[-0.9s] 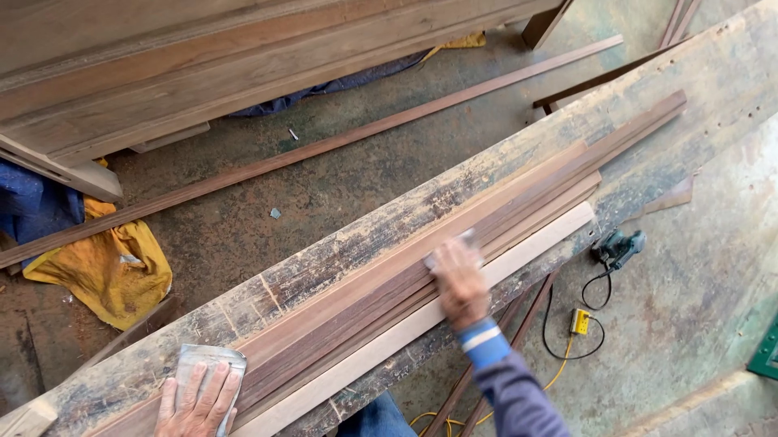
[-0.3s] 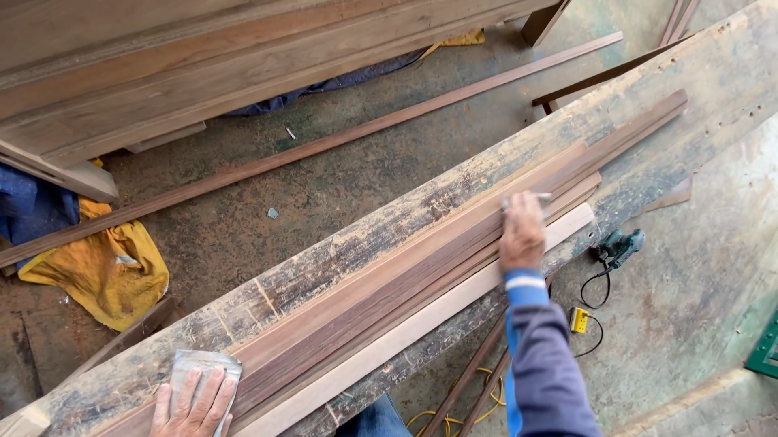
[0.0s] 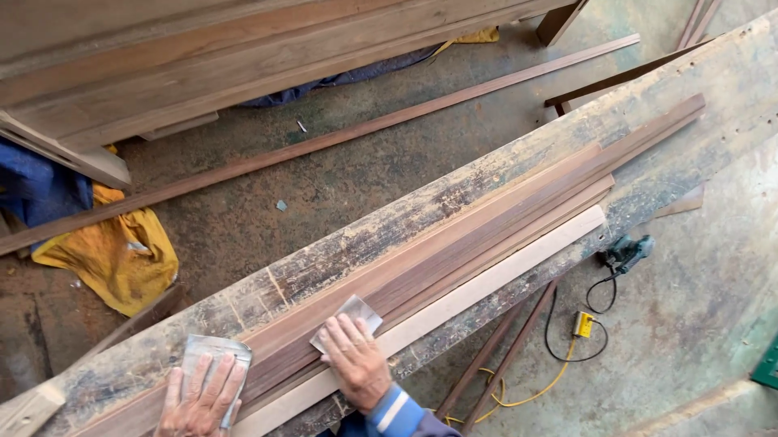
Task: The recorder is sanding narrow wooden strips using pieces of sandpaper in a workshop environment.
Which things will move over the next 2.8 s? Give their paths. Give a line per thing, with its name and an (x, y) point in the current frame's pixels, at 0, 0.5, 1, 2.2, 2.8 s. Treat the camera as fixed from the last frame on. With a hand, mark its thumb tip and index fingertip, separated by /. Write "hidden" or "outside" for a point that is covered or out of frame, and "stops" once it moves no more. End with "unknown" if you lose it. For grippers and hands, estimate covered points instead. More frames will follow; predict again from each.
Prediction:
small gray piece of sandpaper: (348, 325) (326, 332) (325, 323) (434, 274) (432, 283)
right hand: (343, 332)/(340, 318) (326, 338)/(322, 329) (329, 327)/(323, 317) (422, 280)/(415, 277) (413, 295)/(406, 289)

